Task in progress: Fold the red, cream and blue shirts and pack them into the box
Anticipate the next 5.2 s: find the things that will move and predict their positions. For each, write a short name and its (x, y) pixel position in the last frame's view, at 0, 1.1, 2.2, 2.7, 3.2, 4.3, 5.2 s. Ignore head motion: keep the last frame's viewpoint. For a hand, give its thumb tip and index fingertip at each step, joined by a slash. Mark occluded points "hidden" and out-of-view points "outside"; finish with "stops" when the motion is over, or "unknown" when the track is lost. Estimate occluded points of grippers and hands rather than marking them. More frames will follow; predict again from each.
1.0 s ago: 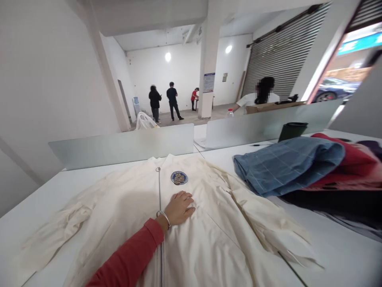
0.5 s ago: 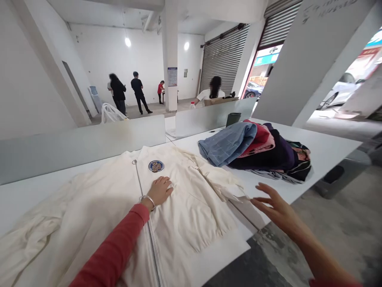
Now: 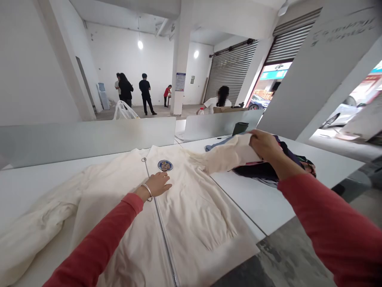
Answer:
cream zip-up jacket: (156, 207) (159, 210) (163, 210) (158, 199) (160, 201) (157, 211) (158, 206)
left hand: (170, 185)/(169, 184) (159, 189)/(163, 180) (146, 176)/(147, 174) (79, 194)/(82, 186) (1, 269)/outside (142, 155)/(142, 151) (129, 181)/(122, 176)
right hand: (253, 137)/(244, 136) (189, 164)/(189, 163) (185, 170)/(189, 169) (166, 189)/(165, 181) unknown

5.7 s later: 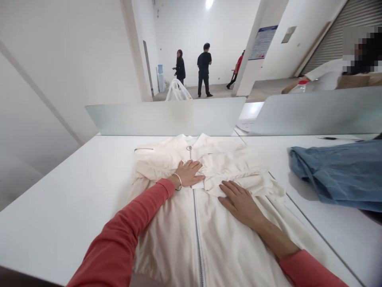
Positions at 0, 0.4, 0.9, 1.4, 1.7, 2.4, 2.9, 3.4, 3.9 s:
left hand: (205, 178)/(203, 167) (194, 180)/(194, 168) outside/(133, 244) (180, 243)/(184, 219) (189, 179)/(189, 168) (188, 178)/(188, 169) (187, 180)/(188, 170) (112, 221)/(119, 200) (106, 256)/(108, 248)
right hand: (220, 198)/(219, 188) (221, 198)/(219, 187) (225, 199)/(223, 187) (235, 212)/(227, 198) (202, 188)/(199, 186) (199, 173)/(197, 172) (197, 174)/(197, 165) outside outside

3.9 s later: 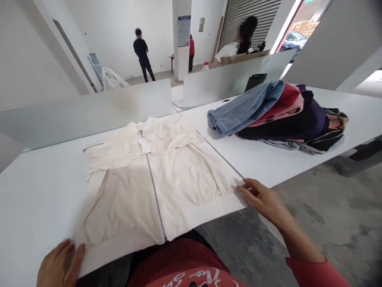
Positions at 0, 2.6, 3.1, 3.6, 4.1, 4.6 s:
cream zip-up jacket: (152, 174) (160, 169) (151, 167) (151, 167) (151, 167) (156, 166)
right hand: (239, 186)/(240, 182) (184, 133)/(189, 129) (159, 149)/(159, 145) (159, 149)/(160, 144) unknown

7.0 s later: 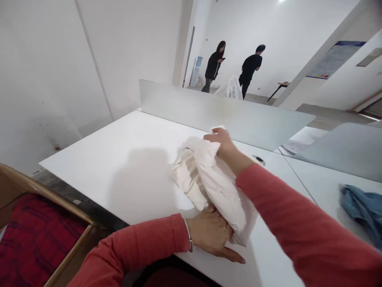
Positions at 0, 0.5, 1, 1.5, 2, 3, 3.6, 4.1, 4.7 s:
cream zip-up jacket: (215, 183) (205, 181) (218, 181) (219, 183) (221, 184) (217, 183) (219, 182) (218, 184) (228, 195)
left hand: (244, 265)/(237, 227) (237, 258)/(232, 233) (228, 188)/(222, 187) (185, 161)/(185, 161) (180, 150)/(181, 156) (200, 152)/(192, 146) (197, 159)/(185, 154) (196, 162)/(190, 157) (198, 167)/(199, 160)
right hand: (202, 137)/(208, 132) (184, 150)/(182, 155) (198, 183)/(195, 170) (197, 183)/(197, 171) (198, 188)/(198, 172) (231, 186)/(228, 175) (271, 190)/(271, 187) (258, 187)/(251, 191) (261, 193)/(260, 184)

